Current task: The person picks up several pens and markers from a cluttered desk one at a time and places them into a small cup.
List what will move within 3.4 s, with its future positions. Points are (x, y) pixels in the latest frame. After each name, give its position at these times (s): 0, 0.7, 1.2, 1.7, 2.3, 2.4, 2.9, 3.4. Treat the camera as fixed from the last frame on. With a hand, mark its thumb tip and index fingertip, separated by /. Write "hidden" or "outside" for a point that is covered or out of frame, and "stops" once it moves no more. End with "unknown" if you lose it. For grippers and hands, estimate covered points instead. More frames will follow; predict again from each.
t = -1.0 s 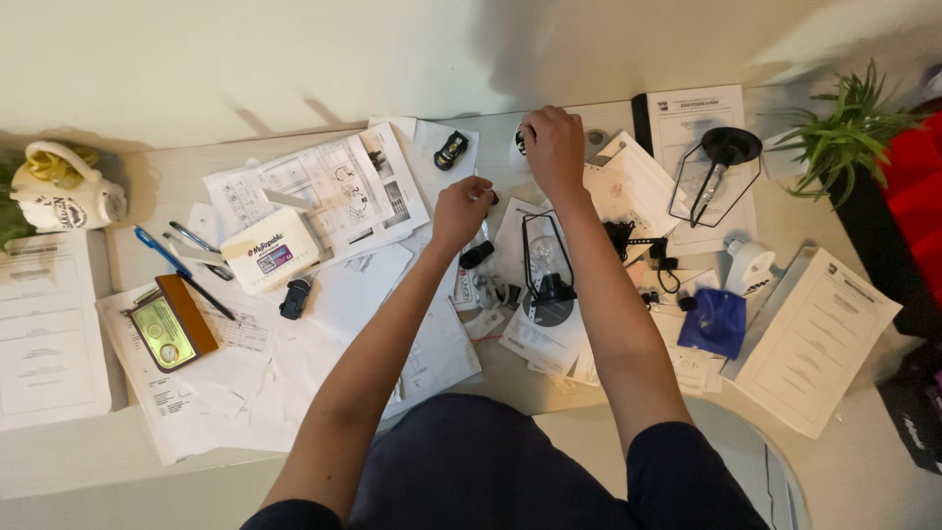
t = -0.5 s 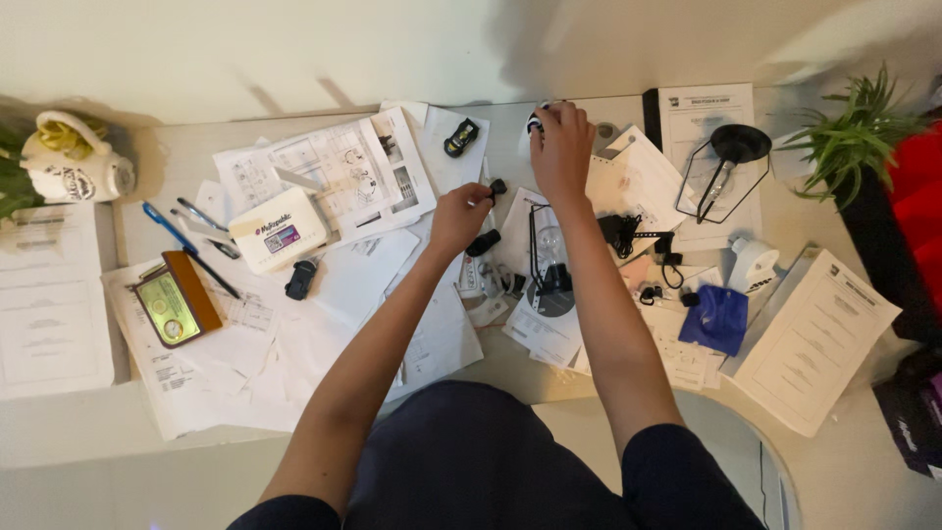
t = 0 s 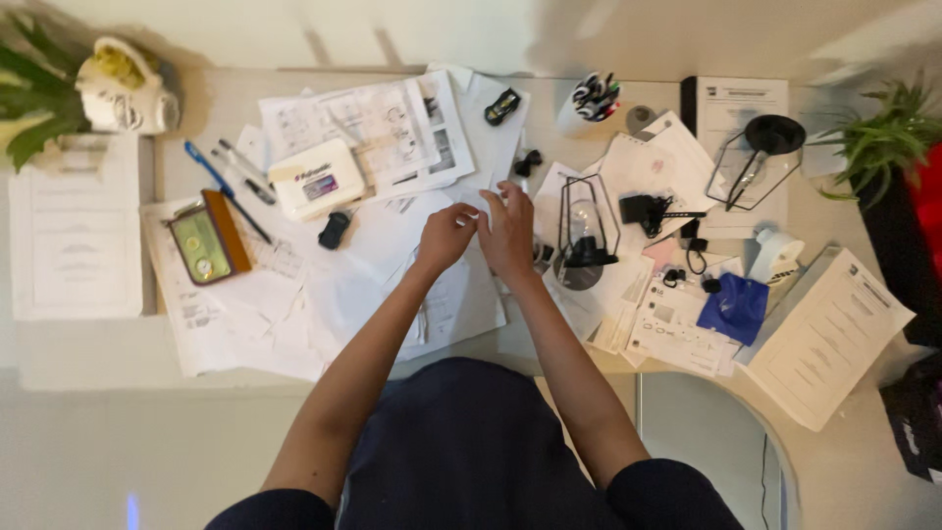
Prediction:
thin black pen: (250, 221) (250, 221) (250, 221) (243, 218) (293, 233) (306, 237) (372, 245) (484, 255)
left hand: (475, 220)/(475, 211) (334, 253)/(332, 241) (255, 246)/(252, 232) (216, 256)/(217, 242) (264, 249)/(259, 239) (283, 249)/(280, 239) (368, 261)/(372, 247) (471, 277)/(476, 262)
right hand: (482, 214)/(484, 192) (355, 267)/(349, 247) (277, 253)/(276, 237) (250, 247)/(257, 242) (301, 267)/(306, 266) (312, 272)/(318, 272) (380, 275)/(380, 275) (484, 261)/(488, 257)

